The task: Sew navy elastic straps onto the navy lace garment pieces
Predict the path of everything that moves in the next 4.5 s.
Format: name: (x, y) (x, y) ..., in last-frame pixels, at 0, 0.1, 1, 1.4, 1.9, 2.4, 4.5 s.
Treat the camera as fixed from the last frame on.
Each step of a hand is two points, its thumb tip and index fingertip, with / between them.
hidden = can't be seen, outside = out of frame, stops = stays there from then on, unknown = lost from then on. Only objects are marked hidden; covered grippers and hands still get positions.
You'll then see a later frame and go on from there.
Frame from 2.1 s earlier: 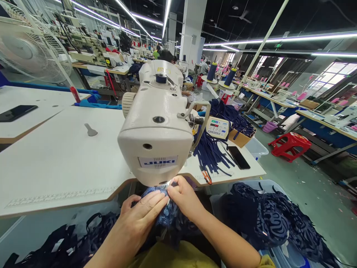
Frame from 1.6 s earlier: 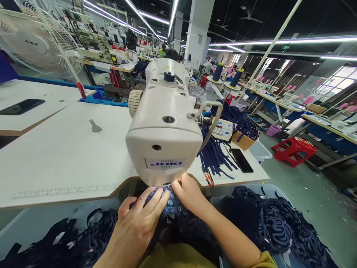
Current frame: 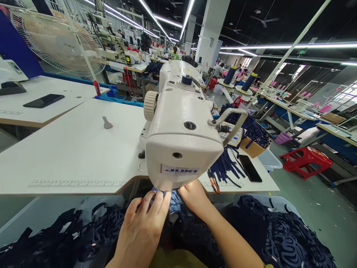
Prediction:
navy lace garment piece: (176, 208) (176, 209) (179, 217) (179, 217) (179, 216) (178, 214) (173, 220)
left hand: (158, 210)/(170, 193) (159, 209)/(170, 193) (163, 220)/(177, 202) (168, 216)/(174, 197) (168, 216)/(175, 196) (163, 215)/(171, 196) (171, 218)/(172, 199)

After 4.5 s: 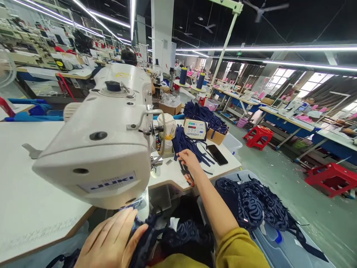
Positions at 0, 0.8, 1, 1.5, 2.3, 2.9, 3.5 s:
navy lace garment piece: (142, 237) (134, 238) (132, 240) (133, 240) (142, 241) (144, 234) (142, 238)
navy elastic strap: (181, 161) (158, 187) (158, 186) (160, 186) hidden hidden hidden
left hand: (140, 235)/(138, 214) (128, 240)/(138, 221) (132, 232)/(144, 219) (130, 233)/(143, 218) (140, 227)/(144, 211) (141, 221)/(143, 206) (141, 225)/(139, 210)
right hand: (179, 153)/(180, 156) (145, 207)/(145, 199) (147, 201)/(146, 199) (147, 202)/(147, 198) (142, 191)/(139, 192) (140, 188)/(135, 189) (140, 191)/(135, 192)

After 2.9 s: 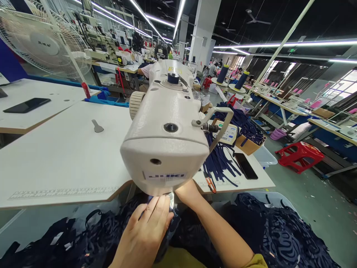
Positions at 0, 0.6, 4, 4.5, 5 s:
right hand: (169, 178)/(164, 177) (167, 180)/(163, 180) (204, 211)/(197, 215) (185, 193)/(182, 198) (210, 181)/(210, 180)

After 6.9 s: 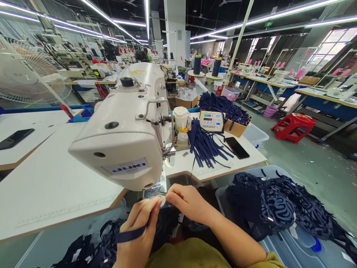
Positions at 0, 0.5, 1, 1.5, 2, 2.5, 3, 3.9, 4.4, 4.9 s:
navy lace garment piece: (165, 226) (160, 222) (162, 221) (163, 221) (163, 221) (162, 224) (161, 225) (161, 227) (153, 238) (151, 234)
navy elastic strap: (131, 234) (119, 227) (122, 223) (122, 222) (124, 217) (125, 216) (123, 221) (123, 223) (126, 231) (122, 222)
orange thread snips: (165, 194) (190, 163) (193, 164) (191, 164) (197, 167) stops
left hand: (157, 207)/(160, 201) (147, 199)/(148, 192) (147, 196)/(150, 190) (142, 199)/(151, 190) (142, 198)/(152, 188) (143, 199)/(152, 190) (144, 198)/(151, 190) (145, 202)/(154, 189) (152, 210)/(156, 208) (147, 208)/(144, 208)
right hand: (167, 195)/(172, 203) (191, 166)/(192, 167) (193, 166)/(193, 161) (191, 168)/(190, 163) (169, 180)/(165, 179) (154, 186)/(155, 187) (160, 187)/(160, 188) (160, 188)/(159, 191) (162, 209)/(158, 212) (154, 208)/(146, 204)

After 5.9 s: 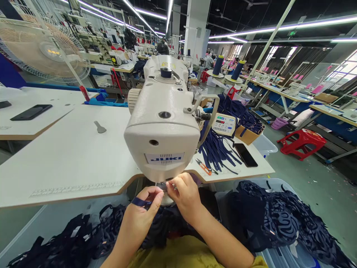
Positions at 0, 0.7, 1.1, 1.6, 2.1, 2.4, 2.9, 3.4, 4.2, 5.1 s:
navy lace garment piece: (163, 226) (163, 226) (163, 226) (163, 226) (163, 226) (163, 226) (163, 226) (158, 222) (174, 237) (168, 210)
navy elastic strap: (142, 203) (142, 202) (142, 204) (146, 195) (145, 197) (146, 197) (149, 190) (137, 206) (180, 199) (179, 175)
left hand: (163, 195)/(160, 194) (162, 195)/(160, 194) (162, 194)/(159, 190) (164, 188)/(164, 192) (163, 190)/(166, 186) (164, 188)/(164, 189) (163, 186)/(163, 184) (160, 205)/(157, 207) (178, 224)/(180, 219) (164, 201)/(168, 192)
right hand: (170, 184)/(170, 187) (170, 183)/(170, 186) (170, 182)/(170, 186) (170, 182)/(170, 185) (170, 183)/(170, 184) (170, 183)/(171, 183) (173, 185)/(169, 185) (159, 228)/(162, 221) (179, 213)/(173, 212) (174, 183)/(172, 176)

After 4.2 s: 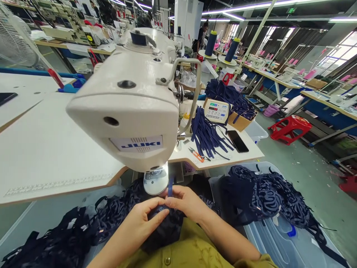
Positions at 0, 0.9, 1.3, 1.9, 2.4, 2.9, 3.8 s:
navy lace garment piece: (165, 223) (157, 199) (155, 198) (156, 200) (159, 201) stops
navy elastic strap: (170, 188) (169, 164) (168, 162) (163, 167) hidden hidden hidden
left hand: (168, 211)/(171, 206) (153, 191)/(157, 181) (151, 192)/(158, 181) (154, 193)/(161, 180) (155, 187)/(161, 176) (156, 186)/(161, 176) (158, 192)/(161, 179)
right hand: (168, 200)/(163, 200) (164, 173)/(161, 165) (164, 172)/(161, 165) (164, 163)/(161, 160) (159, 158)/(154, 156) (159, 159)/(156, 160) (159, 161)/(154, 161)

